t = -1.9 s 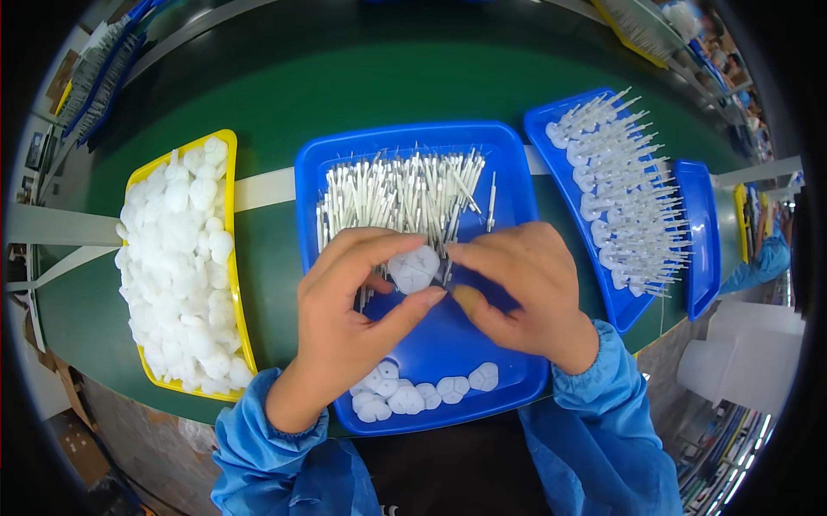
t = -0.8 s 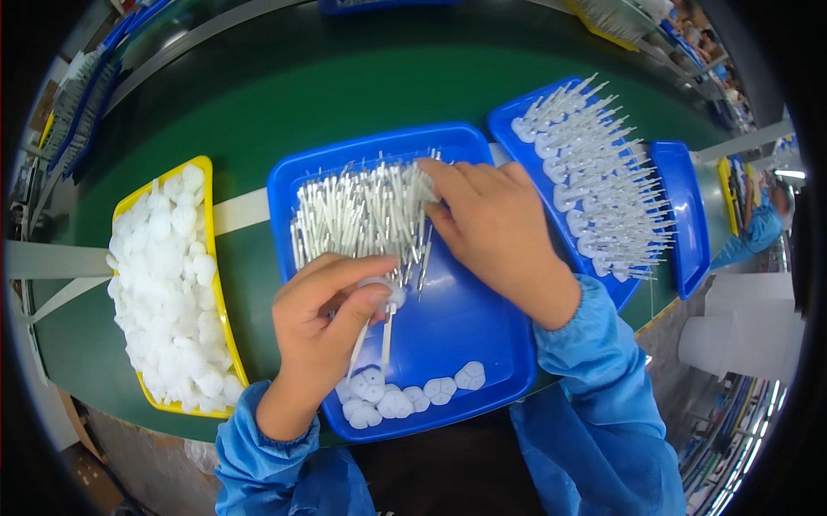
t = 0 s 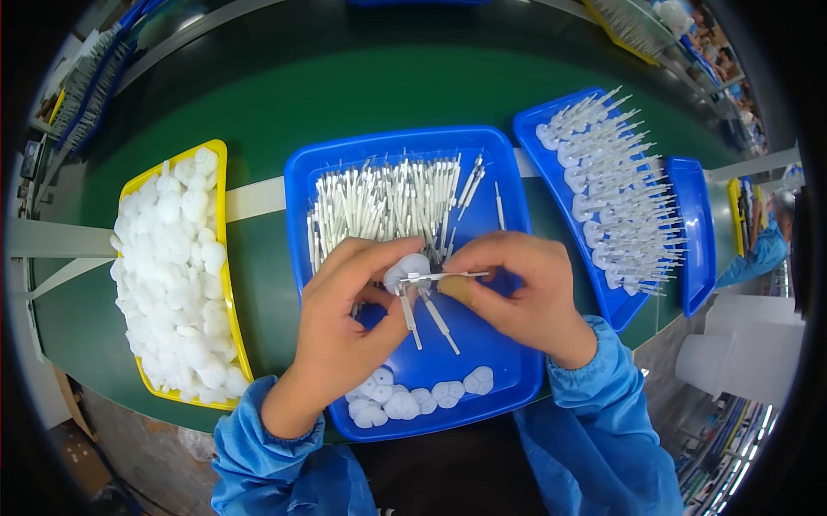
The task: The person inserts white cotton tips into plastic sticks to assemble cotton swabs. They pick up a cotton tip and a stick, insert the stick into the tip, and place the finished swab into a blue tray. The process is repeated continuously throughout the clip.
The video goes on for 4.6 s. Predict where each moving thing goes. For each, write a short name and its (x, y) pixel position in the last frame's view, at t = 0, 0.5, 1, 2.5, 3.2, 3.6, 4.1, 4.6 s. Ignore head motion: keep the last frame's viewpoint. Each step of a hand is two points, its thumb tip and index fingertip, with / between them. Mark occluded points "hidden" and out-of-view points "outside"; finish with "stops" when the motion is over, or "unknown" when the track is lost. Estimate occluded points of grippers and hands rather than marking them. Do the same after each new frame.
white plastic disc: (407, 273) (398, 258) (403, 261) (420, 262) (421, 279) (438, 288) (464, 328) (478, 339)
tan adhesive bandage: (454, 286) (462, 293) (450, 299) (438, 273) (463, 305) hidden hidden hidden
left hand: (400, 295)/(415, 241) (385, 283)/(393, 230) (391, 284)/(404, 241) (416, 294)/(413, 243) (418, 310)/(434, 239) (425, 320)/(449, 247) (402, 352)/(432, 288) (445, 347)/(470, 319)
right hand: (450, 282)/(451, 266) (454, 291)/(447, 268) (450, 294)/(444, 274) (444, 277)/(449, 260) (465, 294)/(438, 264) (486, 315)/(471, 289) (491, 347)/(483, 335) (491, 342)/(491, 332)

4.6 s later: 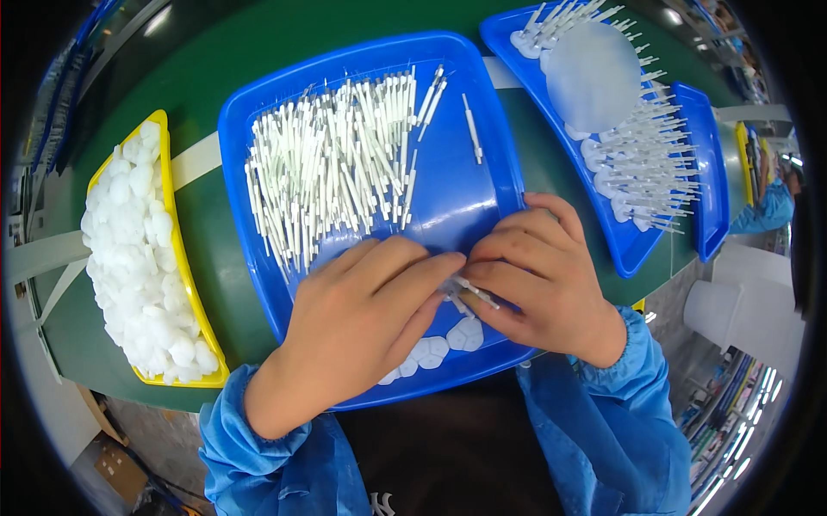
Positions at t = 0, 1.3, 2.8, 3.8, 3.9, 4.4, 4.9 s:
white plastic disc: (452, 286) (662, 246) (662, 246) hidden hidden hidden hidden
blue tray of assembled parts: (597, 133) (597, 133) (607, 121) (616, 105) (619, 101) outside outside
left hand: (422, 298)/(447, 262) (567, 221)/(594, 198) (556, 165)/(593, 162) (590, 165)/(537, 70) (590, 155)/(539, 61) outside outside
right hand: (478, 288)/(476, 276) (641, 243)/(646, 233) (655, 216)/(636, 201) (664, 205)/(644, 196) (668, 198)/(648, 190) (654, 6)/(637, 7) outside

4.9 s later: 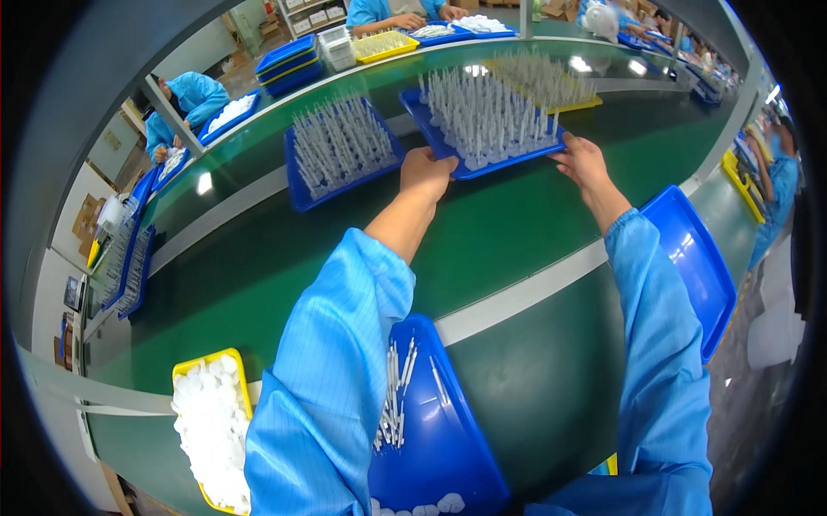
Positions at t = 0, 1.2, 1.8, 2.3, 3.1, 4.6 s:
blue tray of assembled parts: (485, 125) (440, 133) stops
empty blue tray: (691, 264) (670, 259) (687, 253) (574, 369) (552, 339) (552, 339)
left hand: (454, 159)/(452, 161) (333, 358)/(348, 334) (330, 499)/(346, 491) outside/(372, 506) (366, 476)/(360, 463) (420, 425)/(431, 397)
right hand: (561, 131)/(554, 141) (609, 175)/(619, 183) (692, 247)/(694, 251) (526, 388)/(540, 377) (427, 414)/(416, 401) (504, 369)/(496, 334)

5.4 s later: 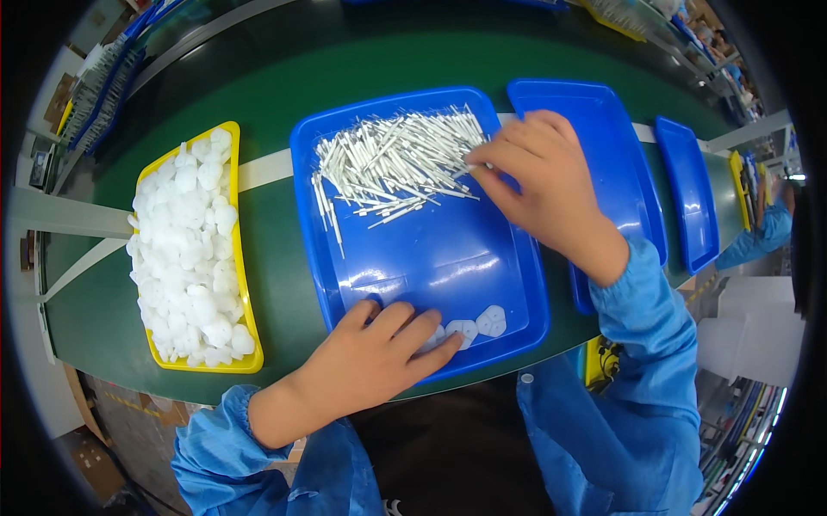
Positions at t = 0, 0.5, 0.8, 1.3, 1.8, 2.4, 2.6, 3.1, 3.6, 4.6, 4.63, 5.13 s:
white plastic disc: hidden hidden hidden hidden (385, 207) (392, 214) (381, 207) (382, 205) (380, 207) (386, 209) (385, 209) (399, 219)
thin white stick: (467, 169) (502, 295) (445, 381) (448, 391) (556, 230) (434, 229) (436, 226) (429, 221) (410, 220) (431, 229) (431, 229) (420, 223)
left hand: (410, 360)/(451, 332) (440, 327)/(462, 265) (467, 322)/(498, 273) (479, 318)/(510, 301) (399, 230)/(394, 176) (398, 233)/(394, 186) (390, 226)/(384, 181) (394, 230)/(385, 176) (380, 229)/(381, 182) (376, 225)/(382, 188) (377, 225)/(384, 188) (393, 239)/(399, 195)
right hand: (487, 169)/(485, 162) (513, 302)/(507, 290) (470, 372)/(461, 370) (475, 380)/(468, 380) (563, 243)/(561, 229) (433, 236)/(423, 215) (436, 237)/(425, 211) (438, 234)/(428, 207) (431, 242)/(423, 214) (430, 243)/(428, 226) (430, 243)/(429, 226) (424, 235)/(433, 226)

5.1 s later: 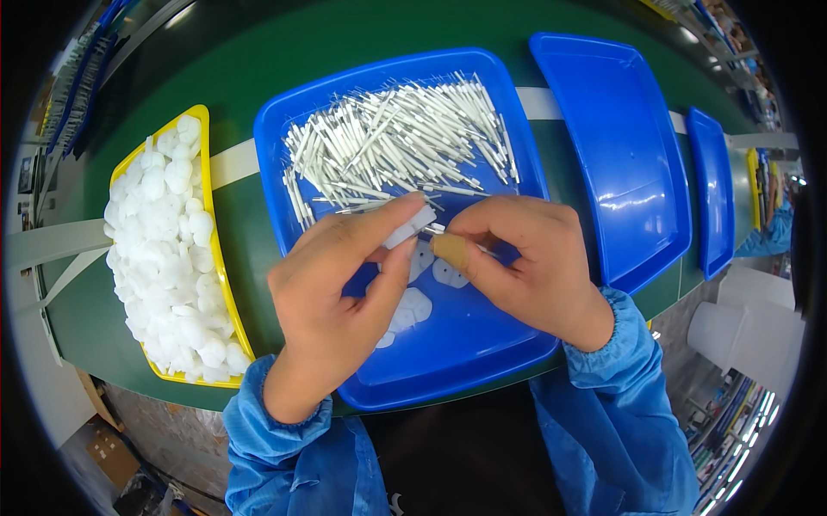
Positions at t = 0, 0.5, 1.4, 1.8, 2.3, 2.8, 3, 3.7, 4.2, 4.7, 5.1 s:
white plastic disc: (410, 226) (413, 234) (415, 240) (425, 242) (432, 247) (419, 285) (394, 256) (410, 246) (421, 239) stops
thin white stick: (435, 230) (433, 227) hidden hidden hidden (430, 342) (425, 312) (446, 256) (461, 214) stops
tan adhesive bandage: (450, 249) (434, 240) (459, 284) (463, 288) hidden hidden hidden (493, 253) (463, 320) (441, 339) (444, 358)
left hand: (401, 247)/(410, 198) (394, 252)/(415, 208) (421, 269)/(413, 197) (423, 272)/(426, 200) (427, 277)/(438, 206) (419, 298)/(432, 253) (395, 272)/(403, 218) (391, 270)/(388, 215) (436, 333)/(434, 300) (393, 383)/(428, 354) (399, 355)/(408, 343)
right hand: (440, 245)/(451, 234) (449, 241)/(453, 227) (461, 264)/(437, 239) (467, 269)/(434, 243) (477, 277)/(447, 251) (425, 169)/(414, 156) (399, 134)/(393, 124) (453, 255)/(464, 224) (437, 320)/(491, 328) (421, 334)/(473, 365) (441, 367)/(500, 351)

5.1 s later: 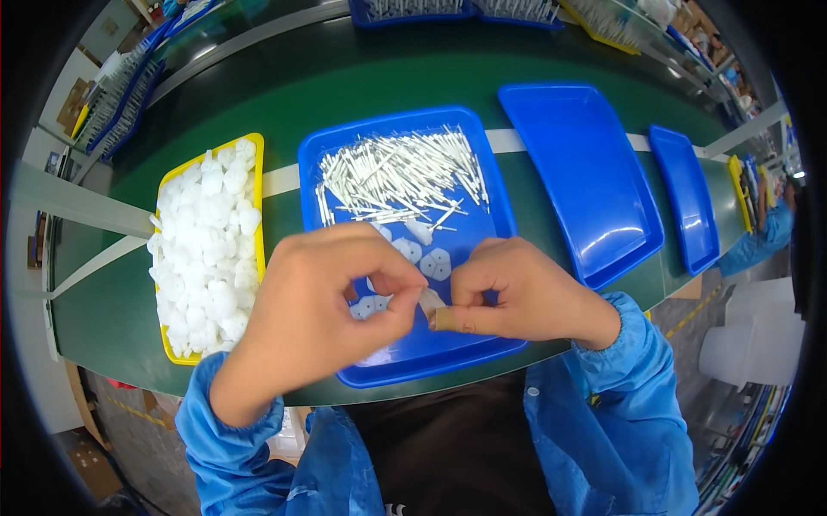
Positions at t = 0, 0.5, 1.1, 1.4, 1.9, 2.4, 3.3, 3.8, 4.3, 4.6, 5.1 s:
tan adhesive bandage: (435, 310) (467, 293) (472, 312) (482, 334) (430, 297) (430, 282) (453, 303) (464, 243) (452, 270) stops
left hand: (400, 300)/(406, 285) (430, 298)/(449, 238) (416, 281)/(437, 235) (445, 316)/(477, 310) (410, 290)/(427, 275) (411, 280)/(419, 253) (440, 287)/(444, 261) (431, 283)/(440, 264) (446, 290)/(449, 256) (442, 282)/(442, 262) (434, 271)/(436, 254)
right hand: (434, 323)/(483, 315) (462, 321)/(497, 309) (466, 330)/(495, 318) (463, 344)/(498, 342) (490, 300)/(498, 290) (476, 298)/(460, 257) (458, 295)/(439, 264) (457, 283)/(446, 263) (458, 295)/(456, 275) (451, 306)/(454, 286) (449, 305)/(452, 284)

